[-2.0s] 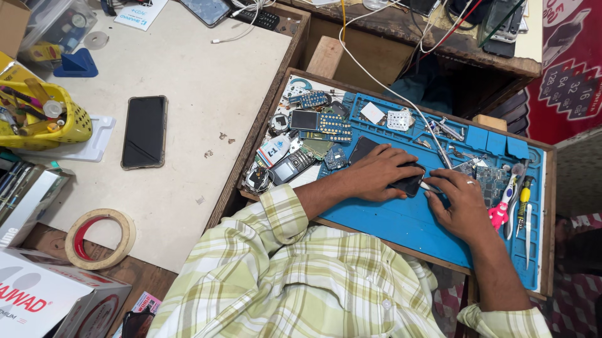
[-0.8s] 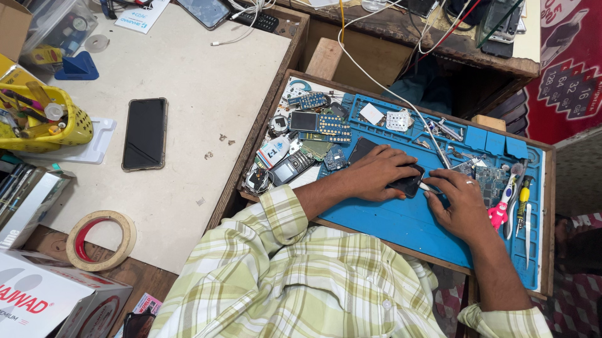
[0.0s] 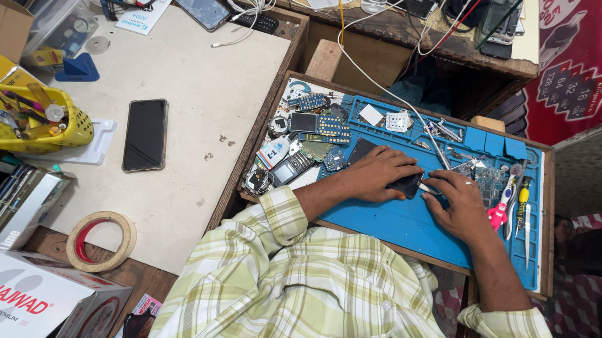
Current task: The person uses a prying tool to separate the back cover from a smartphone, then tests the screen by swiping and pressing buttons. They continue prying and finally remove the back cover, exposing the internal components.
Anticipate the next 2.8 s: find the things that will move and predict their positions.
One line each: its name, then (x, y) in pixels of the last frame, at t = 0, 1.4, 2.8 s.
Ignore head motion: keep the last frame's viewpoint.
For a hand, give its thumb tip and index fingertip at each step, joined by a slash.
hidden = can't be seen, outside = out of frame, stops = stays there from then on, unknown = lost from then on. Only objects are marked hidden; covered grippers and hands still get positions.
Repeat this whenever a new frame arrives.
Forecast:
black smartphone with eagle wallpaper: (386, 168) (386, 174) (406, 192)
white charging cable: (410, 105) (411, 110) (435, 129)
left hand: (402, 201)/(421, 169) (403, 209)/(422, 176) (430, 231)/(445, 197)
right hand: (424, 198)/(426, 182) (426, 200)/(428, 187) (450, 224)/(452, 208)

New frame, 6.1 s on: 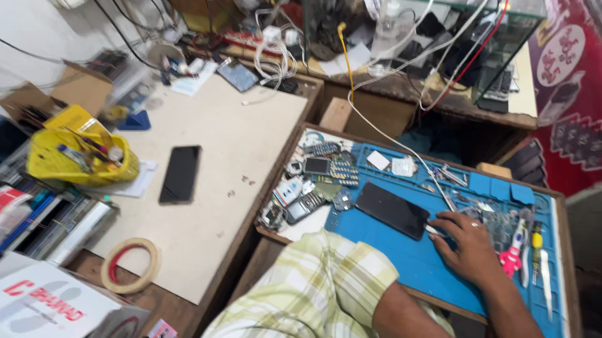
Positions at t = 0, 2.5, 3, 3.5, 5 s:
white charging cable: (412, 152) (375, 142) (383, 143) (403, 143) (382, 131)
right hand: (433, 238)/(433, 222) (432, 232)/(432, 219) (431, 234)/(431, 220) (427, 235)/(430, 221) (393, 224)/(401, 207)

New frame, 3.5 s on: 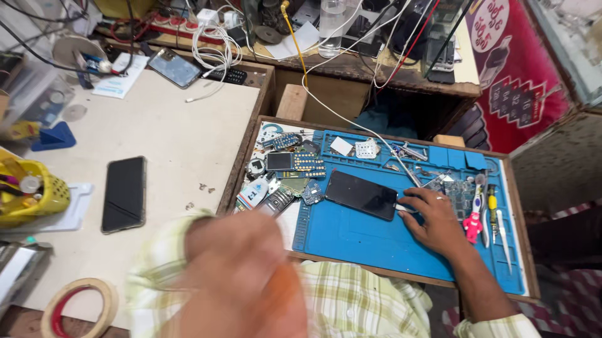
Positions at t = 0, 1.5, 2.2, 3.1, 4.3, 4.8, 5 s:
black smartphone with eagle wallpaper: (361, 195) (360, 205) (356, 204) (371, 201) (381, 173) (385, 183) (382, 179)
white charging cable: (374, 134) (354, 126) stops
left hand: outside (350, 208)/(359, 187) (354, 210)/(358, 199) (355, 203)/(360, 187) (358, 144)/(404, 163) (351, 152)/(407, 170) (349, 149)/(406, 167)
right hand: (402, 215)/(403, 201) (369, 211)/(375, 194) (374, 212)/(370, 204) (383, 211)/(387, 192) (390, 200)/(388, 192) (395, 202)/(412, 169) (402, 202)/(414, 171)

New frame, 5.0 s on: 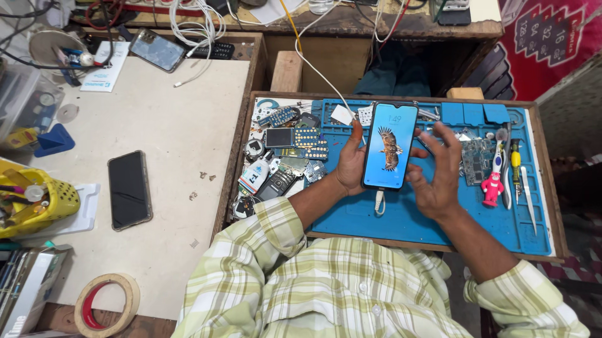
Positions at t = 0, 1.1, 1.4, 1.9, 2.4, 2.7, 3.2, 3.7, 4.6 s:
black smartphone with eagle wallpaper: (389, 146) (391, 147) (384, 144) (382, 147) (388, 153) (374, 143) (377, 146) (373, 138) (370, 132)
left hand: (351, 118)/(415, 131) (349, 120)/(412, 130) (337, 116)/(404, 123) (339, 116)/(410, 129) (348, 120)/(414, 136) (331, 116)/(394, 123) (333, 115)/(400, 126) (328, 117)/(394, 113) (351, 108)/(388, 107)
right hand: (412, 170)/(423, 135) (396, 178)/(406, 141) (379, 215)/(378, 185) (396, 194)/(403, 149) (421, 170)/(419, 131) (389, 210)/(378, 175) (387, 214)/(378, 176) (394, 178)/(412, 154) (393, 175)/(404, 144)

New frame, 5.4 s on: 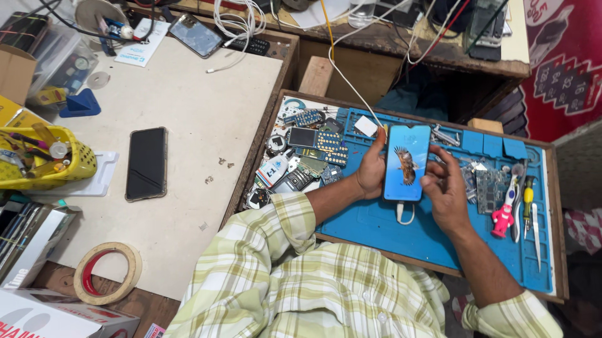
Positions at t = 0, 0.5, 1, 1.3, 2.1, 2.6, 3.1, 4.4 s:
left hand: (377, 125)/(433, 145) (384, 128)/(444, 151) (391, 132)/(443, 155) (378, 132)/(433, 155) (364, 119)/(425, 141) (367, 121)/(424, 134) (379, 123)/(427, 137) (377, 130)/(427, 148)
right hand: (418, 177)/(432, 146) (406, 182)/(414, 170) (413, 182)/(414, 164) (431, 158)/(424, 161) (395, 199)/(407, 154) (412, 167)/(406, 159) stops

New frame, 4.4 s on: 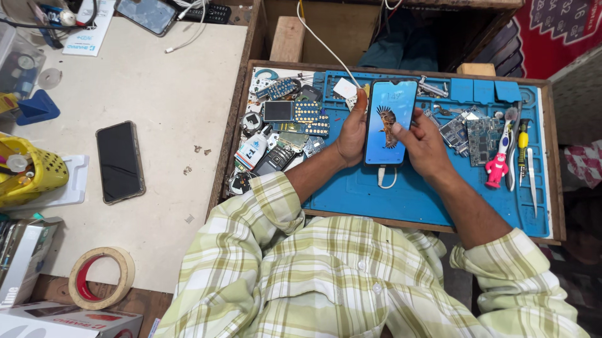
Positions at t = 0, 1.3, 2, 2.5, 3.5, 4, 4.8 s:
black smartphone with eagle wallpaper: (389, 122) (351, 90) (361, 97) (354, 92) (345, 92) (348, 93) (353, 97)
white charging cable: (346, 69) (307, 40) (316, 52) (311, 46) (396, 115) (397, 119) (406, 143)
left hand: (356, 90)/(412, 103) (327, 76)/(360, 57) (340, 85)/(376, 64) (328, 77)/(367, 58) (313, 75)/(354, 60) (319, 76)/(358, 61) (333, 85)/(370, 67)
right hand: (394, 127)/(394, 114) (394, 130)/(395, 115) (388, 139)/(396, 135) (384, 138)/(391, 127) (388, 137)/(395, 127) (387, 138)/(395, 129) (382, 145)/(399, 125)

